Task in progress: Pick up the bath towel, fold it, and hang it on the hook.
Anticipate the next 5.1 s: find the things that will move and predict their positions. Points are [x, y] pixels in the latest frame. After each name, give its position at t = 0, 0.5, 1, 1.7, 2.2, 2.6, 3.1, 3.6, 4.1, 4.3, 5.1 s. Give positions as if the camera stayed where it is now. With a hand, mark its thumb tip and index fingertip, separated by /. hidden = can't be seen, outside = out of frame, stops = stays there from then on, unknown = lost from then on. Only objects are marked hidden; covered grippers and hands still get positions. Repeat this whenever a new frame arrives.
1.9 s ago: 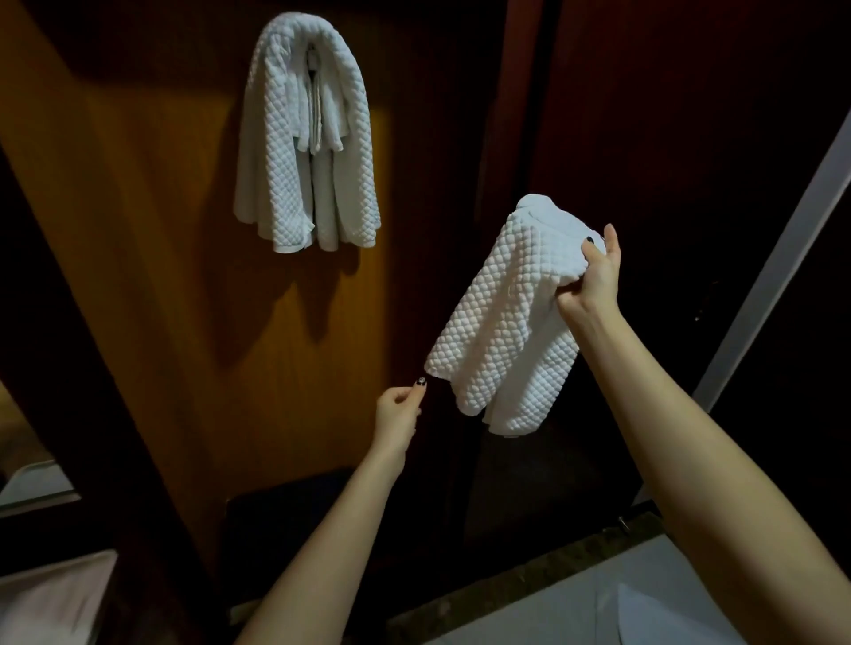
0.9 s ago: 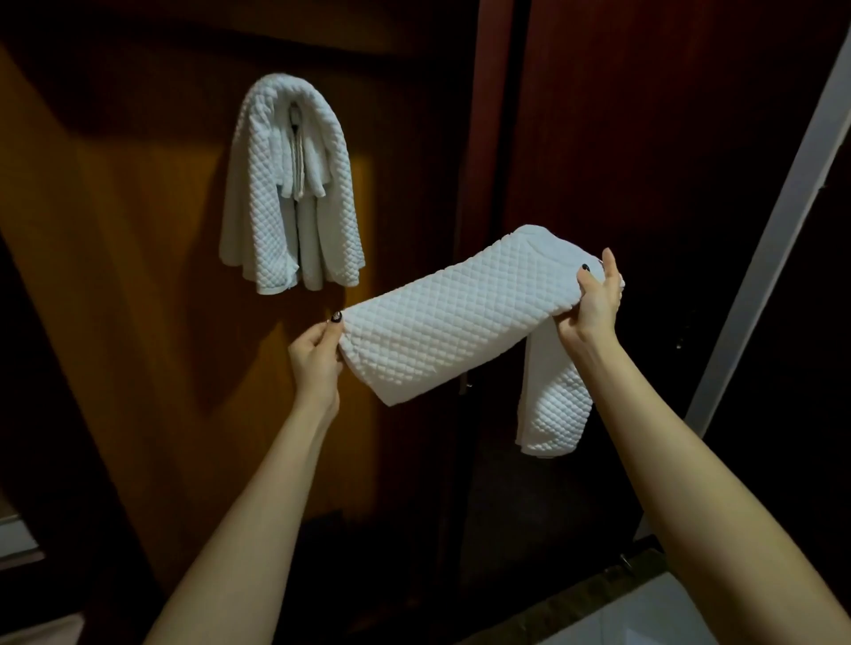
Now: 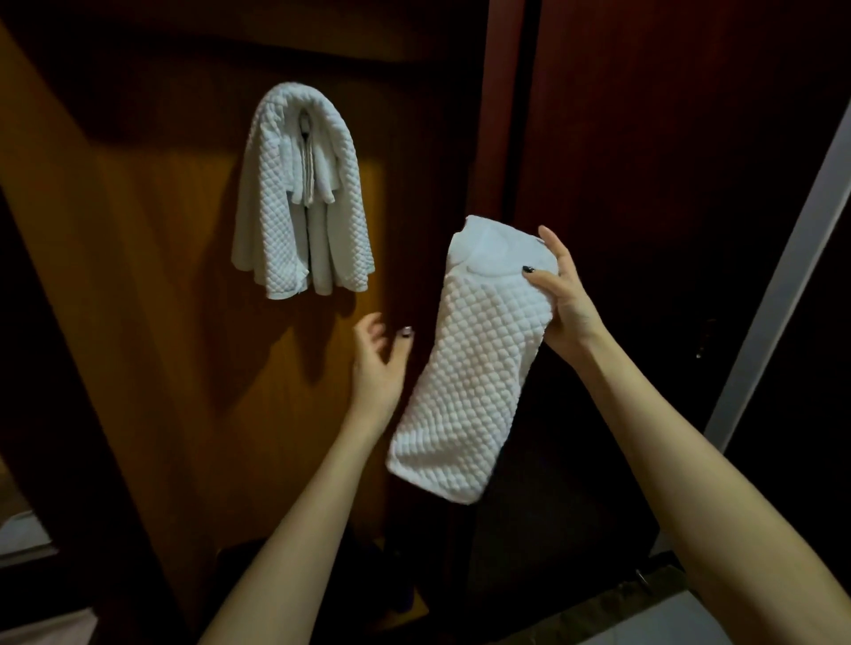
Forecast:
white quilted bath towel: [476, 346] [483, 394] [468, 404] [360, 426] [378, 329] [397, 316] [399, 200] [328, 94] [303, 55] [298, 73] [299, 79]
left hand: [404, 329]/[376, 309] [473, 329]/[431, 280] [473, 351]/[474, 299] [377, 363]/[410, 320] [345, 357]/[336, 344] [347, 327]/[352, 329] [321, 233]/[270, 224] [234, 95]/[190, 74] [206, 43]/[186, 28] [195, 83]/[191, 75] [243, 176]/[253, 163]
right hand: [521, 273]/[535, 234] [503, 302]/[504, 244] [513, 316]/[540, 245] [452, 325]/[449, 320] [390, 292]/[395, 258] [410, 285]/[422, 242] [424, 209]/[443, 180] [412, 111]/[440, 84] [372, 81]/[387, 53] [369, 102]/[377, 90] [370, 189]/[360, 160]

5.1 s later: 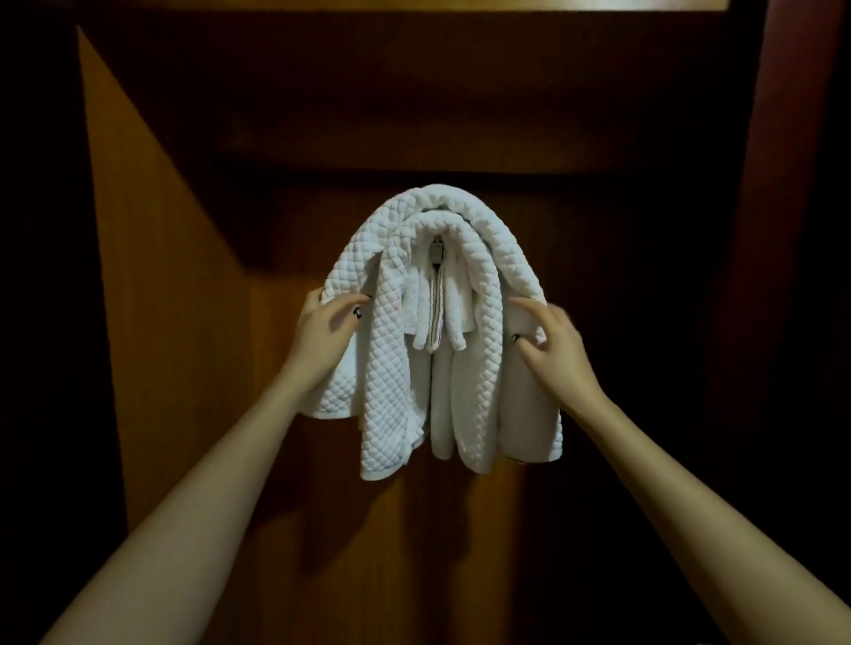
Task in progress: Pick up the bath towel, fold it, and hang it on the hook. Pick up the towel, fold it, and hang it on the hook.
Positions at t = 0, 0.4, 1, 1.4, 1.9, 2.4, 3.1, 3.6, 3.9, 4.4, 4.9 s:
white quilted bath towel: [436, 202] [433, 211] [441, 223] [429, 219] [424, 225] [531, 319] stops
left hand: [354, 316]/[368, 301] [322, 357]/[344, 322] [421, 408]/[386, 373] [387, 383]/[379, 379] [407, 419]/[377, 373] [370, 534]/[381, 474] outside unknown
right hand: [518, 339]/[507, 299] [533, 337]/[516, 280] [496, 395]/[498, 357] [477, 399]/[493, 376] [474, 410]/[484, 393] [477, 536]/[480, 476] outside unknown

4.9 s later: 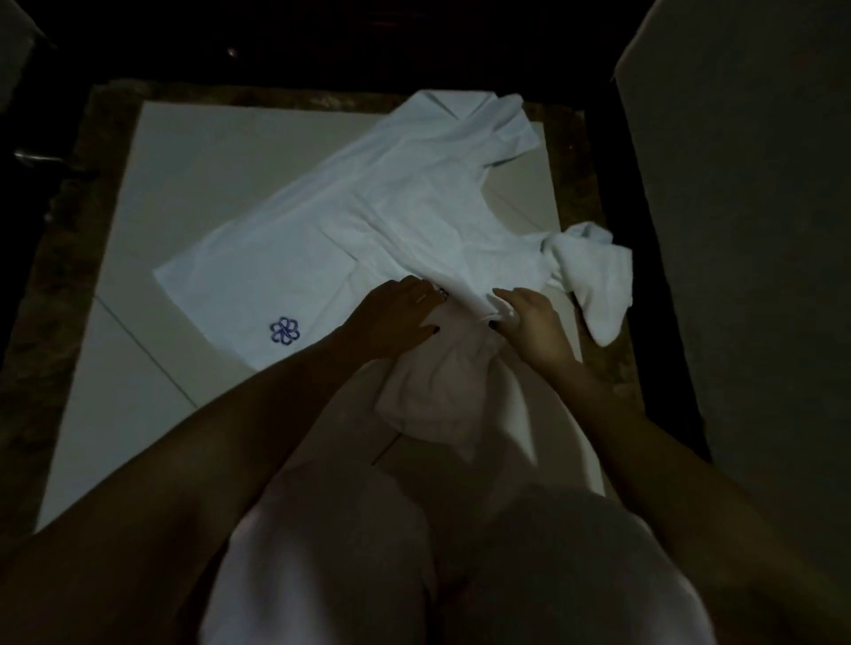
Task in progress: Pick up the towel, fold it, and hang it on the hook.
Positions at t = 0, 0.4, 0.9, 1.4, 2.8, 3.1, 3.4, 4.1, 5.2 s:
small white terry towel: [428, 246] [436, 259] [481, 224] hidden hidden hidden hidden hidden hidden
left hand: [437, 331]/[431, 307] [450, 327]/[444, 303] [441, 155]/[438, 167] unknown
right hand: [490, 325]/[498, 301] [495, 312]/[493, 307] [571, 183]/[563, 206] unknown

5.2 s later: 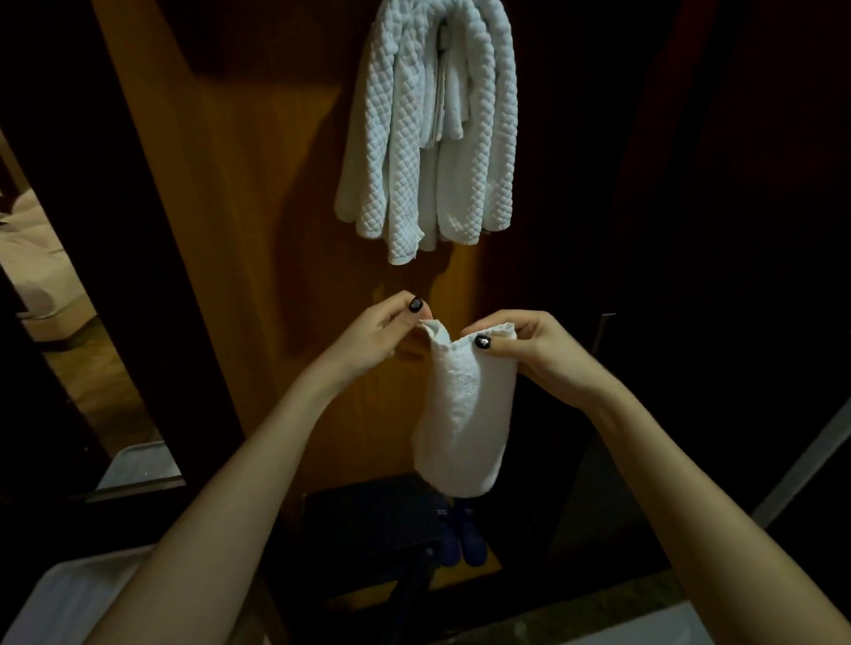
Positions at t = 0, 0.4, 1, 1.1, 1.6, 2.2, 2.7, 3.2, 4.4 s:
small white terry towel: [465, 406] [480, 415] [453, 425] [461, 423] [436, 418] [472, 399] [465, 334] [465, 307] [445, 267]
left hand: [429, 301]/[434, 323] [464, 349]/[463, 311] [453, 326]/[450, 302] [455, 327]/[452, 298] [446, 322]/[439, 290] [463, 335]/[481, 298] [460, 270]/[443, 216] [452, 236]/[427, 181] [405, 219]/[377, 189]
right hand: [478, 344]/[462, 338] [467, 330]/[470, 327] [463, 323]/[470, 326] [464, 317]/[471, 321] [481, 334]/[481, 331] [482, 274]/[483, 269] [484, 317]/[482, 314] [476, 320]/[466, 321] [513, 314]/[512, 348]

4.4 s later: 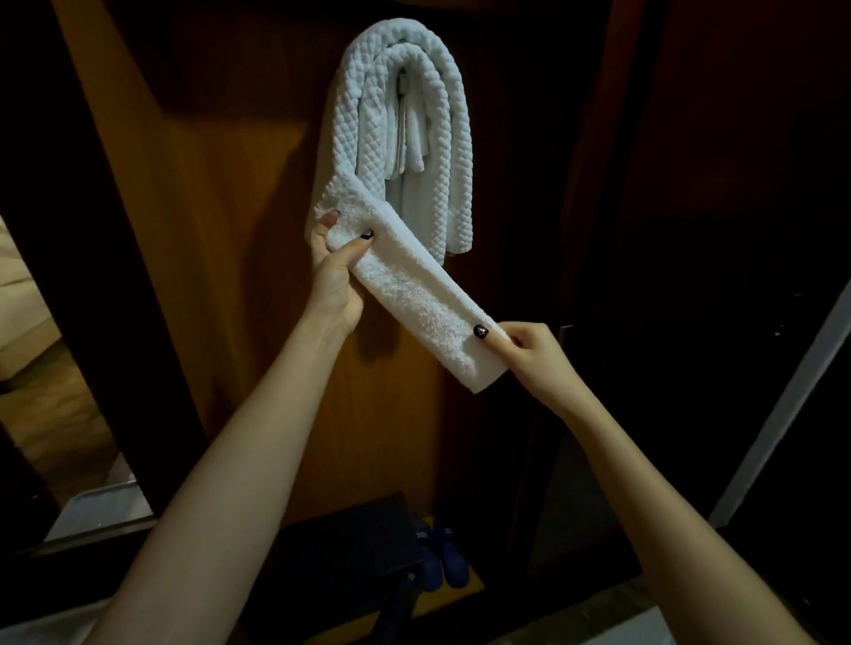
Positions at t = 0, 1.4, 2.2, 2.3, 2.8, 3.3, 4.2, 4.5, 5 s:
small white terry towel: [412, 286] [405, 67] [382, 23] [381, 27] [342, 51] [338, 52] [329, 75] [322, 84] [322, 84]
left hand: [374, 244]/[347, 217] [300, 70]/[303, 24] [301, 17]/[305, 12] [301, 22]/[304, 15] [316, 65]/[320, 59] [346, 11]/[364, 17] [347, 31]/[358, 40] [347, 11]/[361, 14] [511, 242]/[520, 227]
right hand: [475, 326]/[476, 357] [499, 77]/[497, 51] [451, 19]/[447, 22] [450, 26]/[444, 30] [439, 59]/[433, 56] [436, 59]/[425, 46] [424, 21]/[411, 39] [445, 38]/[440, 54] [535, 261]/[535, 247]

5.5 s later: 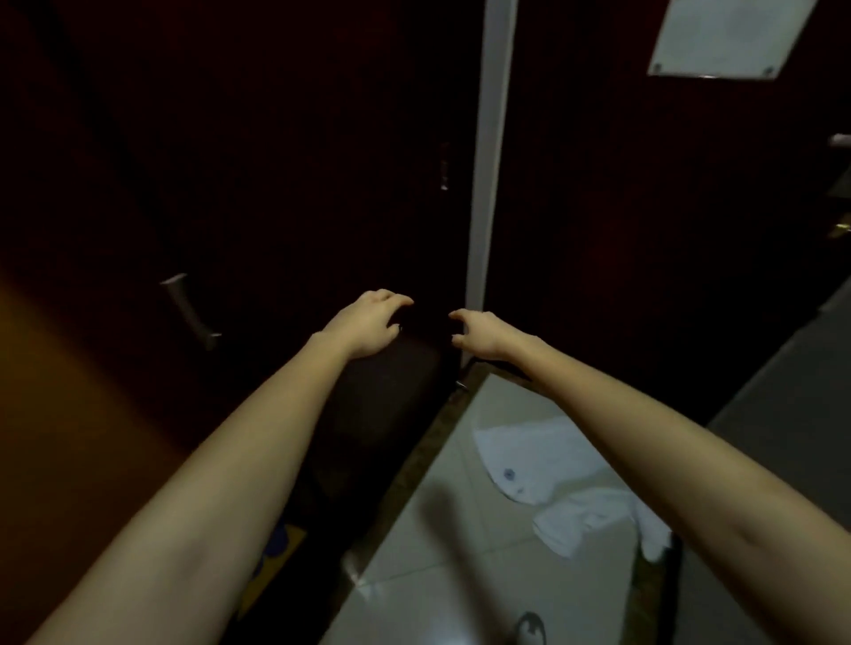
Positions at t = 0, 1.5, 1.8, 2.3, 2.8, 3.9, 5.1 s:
white towel with blue flower logo: [545, 455] [547, 450] [545, 447] [533, 403] [538, 314] [530, 402] outside
left hand: [400, 322]/[411, 291] [509, 499]/[505, 485] [507, 479]/[502, 478] [529, 375]/[525, 382] [517, 307]/[513, 306] [467, 299]/[458, 275] outside
right hand: [449, 336]/[452, 310] [517, 498]/[519, 488] [522, 480]/[527, 483] [552, 378]/[555, 384] [594, 244]/[595, 251] [542, 296]/[525, 267] outside

